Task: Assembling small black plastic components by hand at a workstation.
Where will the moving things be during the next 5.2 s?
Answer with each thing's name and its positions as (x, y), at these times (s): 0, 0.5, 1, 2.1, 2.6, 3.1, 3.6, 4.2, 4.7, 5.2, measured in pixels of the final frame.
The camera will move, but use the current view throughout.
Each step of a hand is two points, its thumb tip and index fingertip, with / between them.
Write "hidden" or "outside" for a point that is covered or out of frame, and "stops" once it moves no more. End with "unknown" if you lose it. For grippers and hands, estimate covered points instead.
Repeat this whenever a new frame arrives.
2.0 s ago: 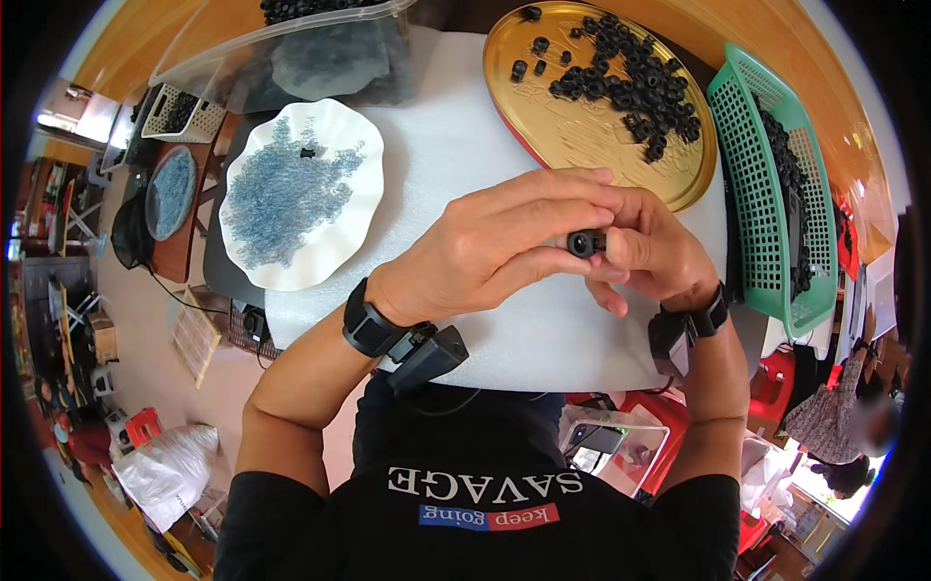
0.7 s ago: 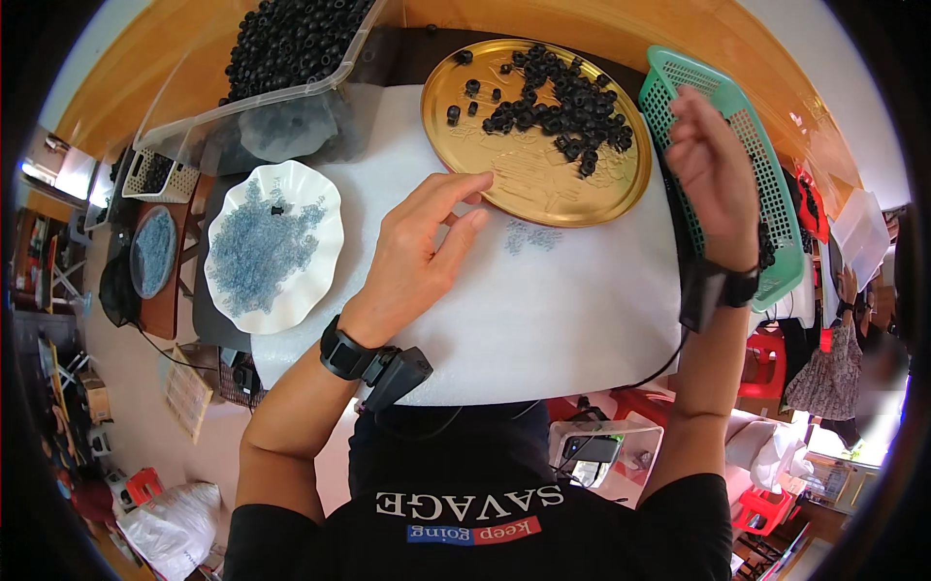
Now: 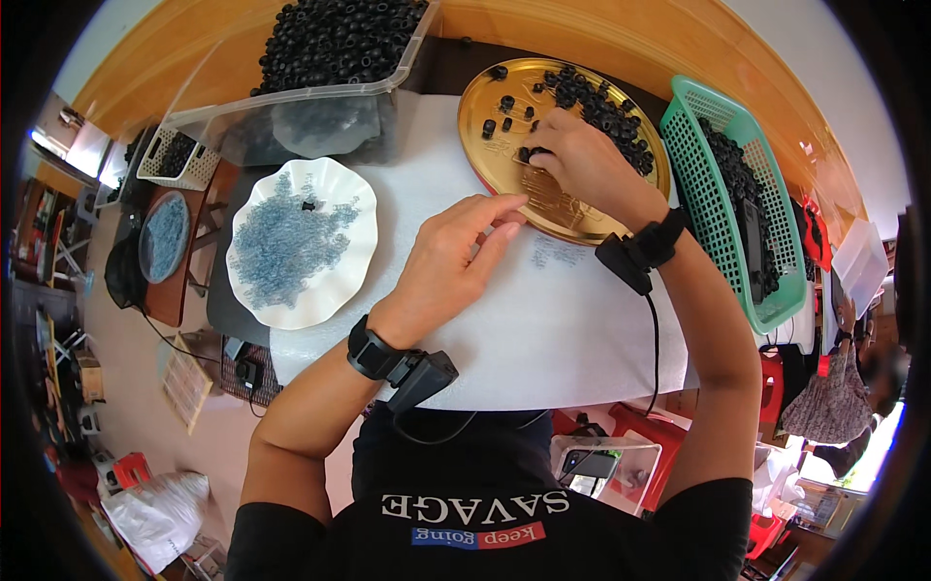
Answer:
round black plastic cap: (537, 153) (554, 169) (516, 212) (490, 192) (479, 181) (485, 187) (483, 186) (486, 189) (513, 217) (531, 249)
left hand: (511, 230)/(524, 202) (508, 224)/(515, 197) (503, 210)/(511, 198) (479, 189)/(501, 188) (468, 187)/(482, 176) (474, 193)/(489, 182) (471, 193)/(487, 183) (473, 196)/(489, 184) (505, 225)/(517, 210) (526, 264)/(532, 243)
right hand: (543, 160)/(533, 142) (558, 183)/(553, 160) (529, 225)/(521, 200) (579, 178)/(574, 175) (564, 256)/(565, 249) (559, 255)/(561, 249) (573, 264)/(570, 256) (556, 265)/(556, 255) (567, 245)/(567, 237) (555, 253)/(549, 245)

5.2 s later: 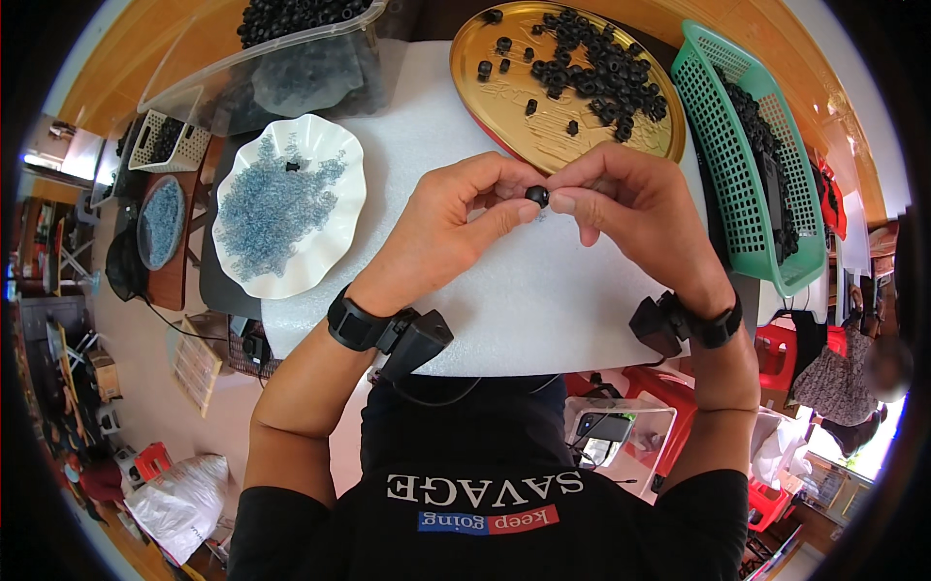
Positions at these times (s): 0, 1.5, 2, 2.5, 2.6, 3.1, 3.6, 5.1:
round black plastic cap: (537, 196) (496, 149) (505, 160) (503, 156) (508, 158) (512, 164) (525, 173) (520, 177)
small black plastic insert: (572, 128) hidden (574, 133) (549, 129) (549, 130) (547, 138) (548, 167) (533, 176)
tiny translucent blue ring: hidden (499, 144) (509, 156) (509, 154) (514, 154) (517, 162) hidden hidden
left hand: (532, 213)/(538, 190) (476, 152)/(504, 141) (490, 160)/(517, 152) (495, 159)/(519, 149) (497, 160)/(521, 151) (504, 169)/(525, 158) (521, 180)/(534, 171) (531, 196)/(533, 169)
right hand: (564, 200)/(557, 191) (581, 133)/(578, 127) (583, 145)/(566, 120) (563, 140)/(549, 119) (562, 142)/(548, 122) (560, 147)/(543, 128) (559, 171)/(545, 151) (547, 184)/(547, 167)

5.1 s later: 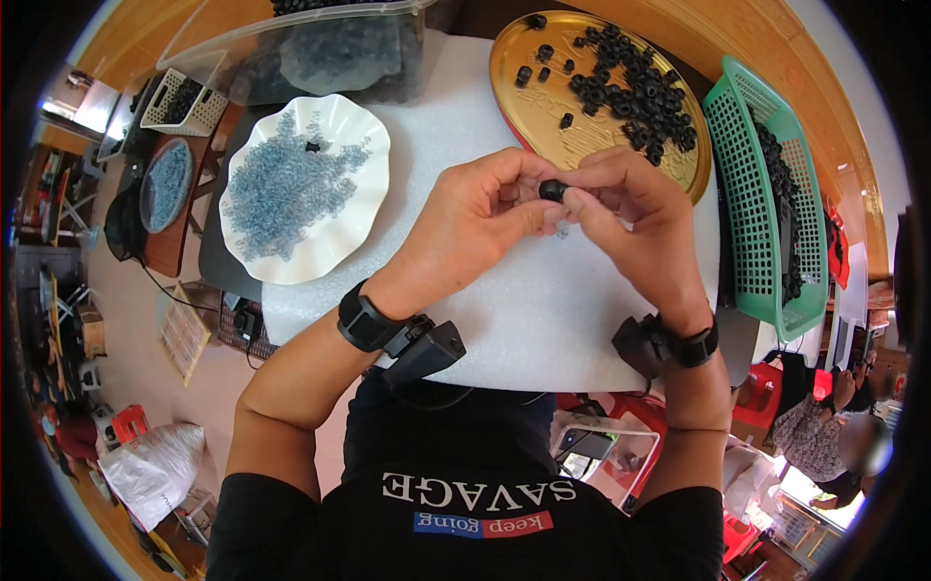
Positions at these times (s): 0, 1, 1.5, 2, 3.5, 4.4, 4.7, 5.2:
round black plastic cap: (550, 190) (577, 229) (580, 230) (576, 251) (565, 193) (560, 177) (568, 175) (555, 170)
small black plastic insert: (563, 192) (599, 232) (598, 239) (590, 254) hidden hidden hidden (569, 171)
left hand: (559, 211)/(564, 184) (572, 250)/(597, 211) (577, 258)/(604, 219) (577, 269)/(601, 226) (554, 206)/(574, 167) (557, 199)/(578, 156) (557, 182)/(577, 156) (538, 165)/(561, 166)
right hand: (576, 202)/(579, 185) (610, 234)/(568, 213) (611, 252)/(555, 216) (608, 265)/(538, 214) (581, 198)/(584, 201) (570, 190)/(584, 185) (576, 189)/(588, 181) (597, 171)/(592, 181)

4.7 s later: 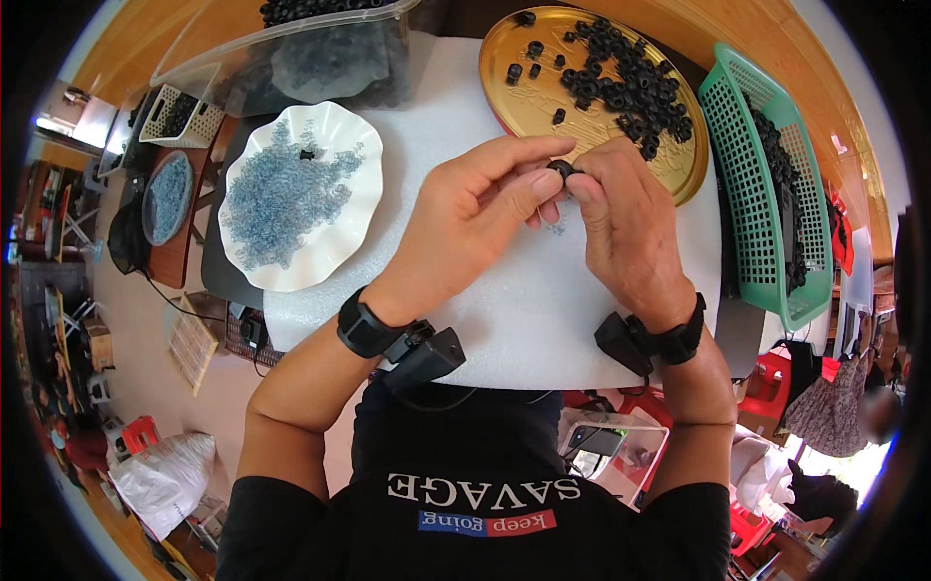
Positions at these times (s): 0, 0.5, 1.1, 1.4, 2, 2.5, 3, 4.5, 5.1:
round black plastic cap: (560, 171) (547, 167) (553, 169) (548, 177) (550, 181) (562, 193) (565, 202) (558, 221) hidden
small black plastic insert: hidden (561, 167) hidden hidden hidden (578, 193) (583, 202) hidden hidden
left hand: (548, 179)/(569, 151) (529, 162)/(553, 162) (545, 174)/(557, 172) (530, 171)/(553, 182) (551, 206)/(560, 178) (549, 210)/(569, 170) (549, 216)/(582, 182) (555, 242)/(585, 192) (540, 188)/(543, 145)
right hand: (569, 185)/(580, 176) (589, 166)/(586, 176) (560, 182)/(573, 181) (555, 190)/(573, 187) (559, 188)/(576, 187) (592, 172)/(538, 195) (609, 180)/(537, 198) (572, 223)/(529, 220) (841, 163)/(815, 110)

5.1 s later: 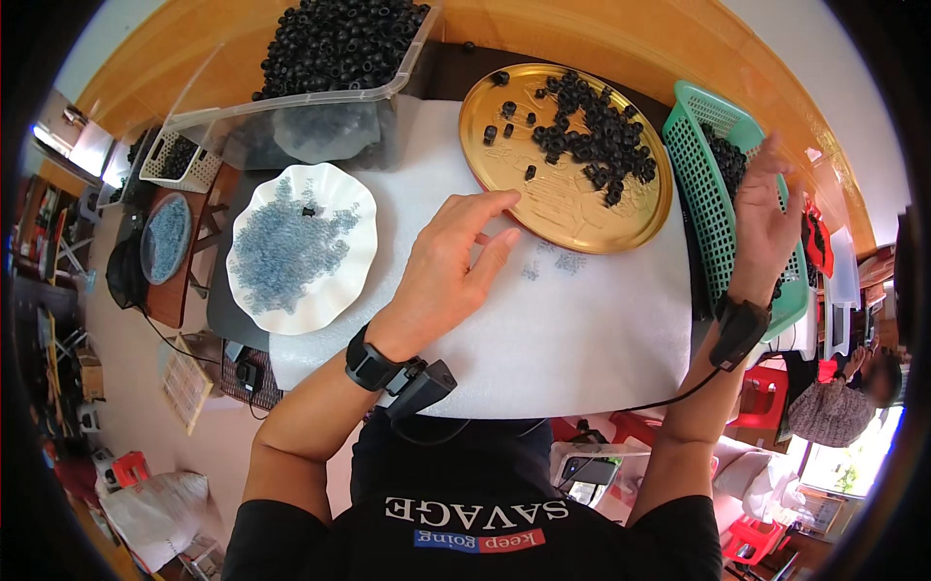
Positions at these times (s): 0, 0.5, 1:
left hand: (511, 240)/(512, 201) (511, 252)/(521, 215) (510, 261)/(521, 225)
right hand: (797, 174)/(768, 130) (600, 80)/(593, 75) (571, 83)/(568, 75)

